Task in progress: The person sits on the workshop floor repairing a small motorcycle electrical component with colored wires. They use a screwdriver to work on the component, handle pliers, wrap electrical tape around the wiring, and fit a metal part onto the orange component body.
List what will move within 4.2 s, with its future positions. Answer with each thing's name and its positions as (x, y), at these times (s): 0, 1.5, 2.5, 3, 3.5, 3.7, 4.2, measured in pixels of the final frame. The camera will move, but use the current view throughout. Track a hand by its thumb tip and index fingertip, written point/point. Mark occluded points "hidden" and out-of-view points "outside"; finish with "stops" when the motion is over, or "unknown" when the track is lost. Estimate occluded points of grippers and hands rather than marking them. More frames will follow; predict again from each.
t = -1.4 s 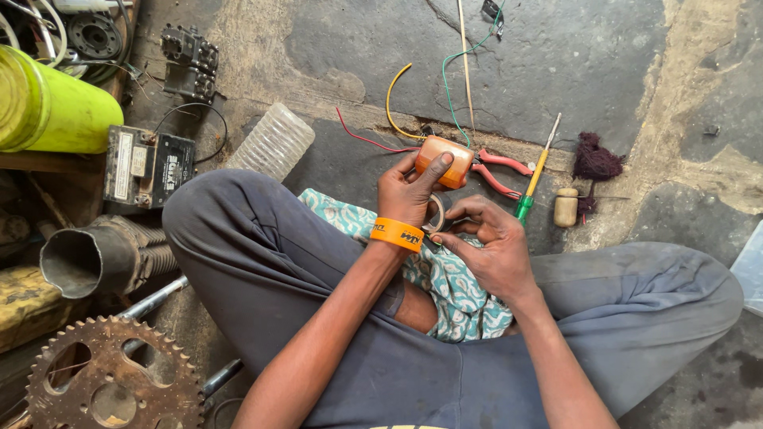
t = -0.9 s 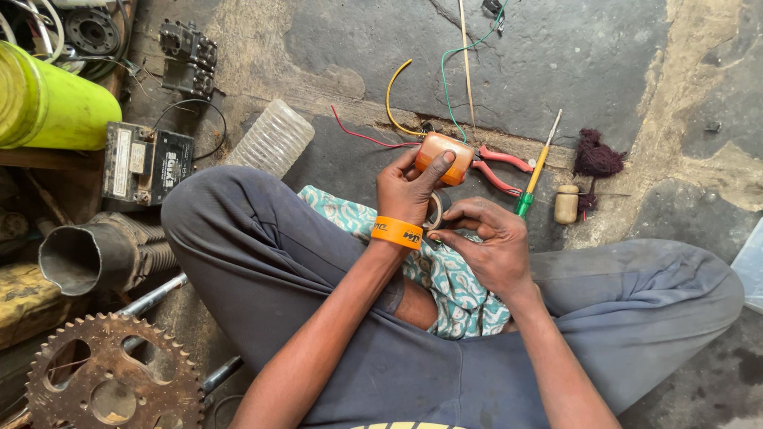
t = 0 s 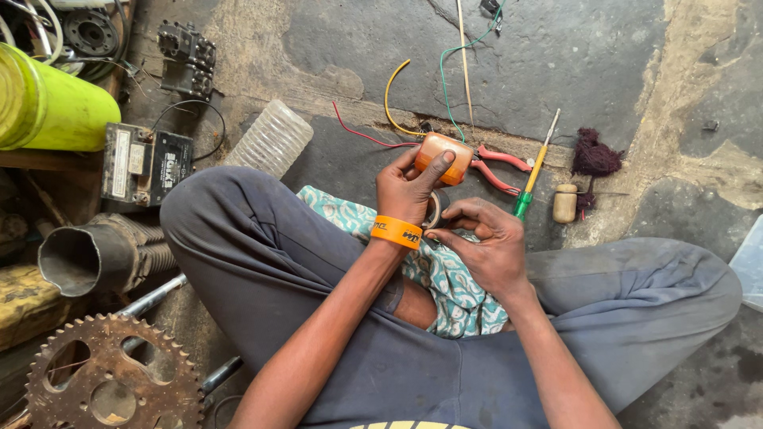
right hand: (436, 235)/(445, 217) (433, 235)/(449, 211) (435, 231)/(450, 214) (431, 232)/(447, 207) (438, 230)/(451, 207) (454, 221)/(456, 204) (440, 222)/(458, 217)

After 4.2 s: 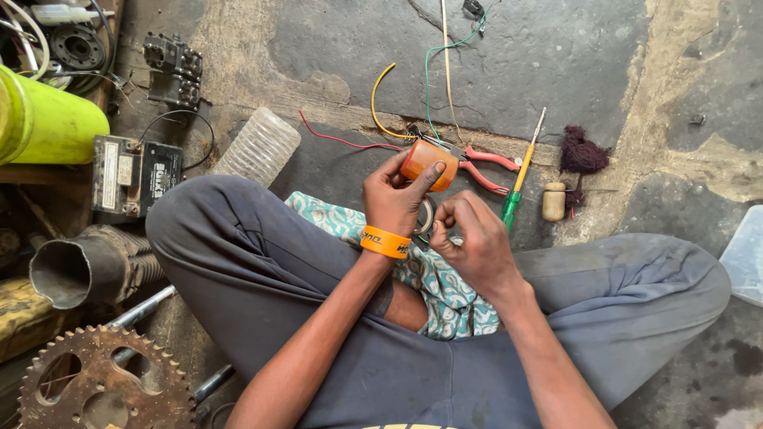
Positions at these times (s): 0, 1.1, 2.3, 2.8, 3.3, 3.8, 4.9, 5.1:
orange indicator lamp with wires: (430, 164) (431, 162) (448, 169) (442, 161) (446, 170) (446, 174) stops
black electrical tape roll: (423, 216) (422, 212) (426, 219) (489, 194) (496, 183) (500, 184) (487, 201) (488, 202)
left hand: (438, 166)/(429, 152) (433, 160)/(430, 152) (445, 168)/(441, 164) (441, 165)/(437, 142) (465, 190)/(437, 153) (467, 202)/(448, 153) (457, 202)/(444, 154) (458, 206)/(447, 154)
right hand: (428, 225)/(446, 218) (440, 224)/(444, 215) (447, 230)/(433, 212) (497, 206)/(509, 182) (502, 187)/(509, 171) (509, 187)/(504, 169) (483, 213)/(478, 185) (481, 214)/(477, 186)

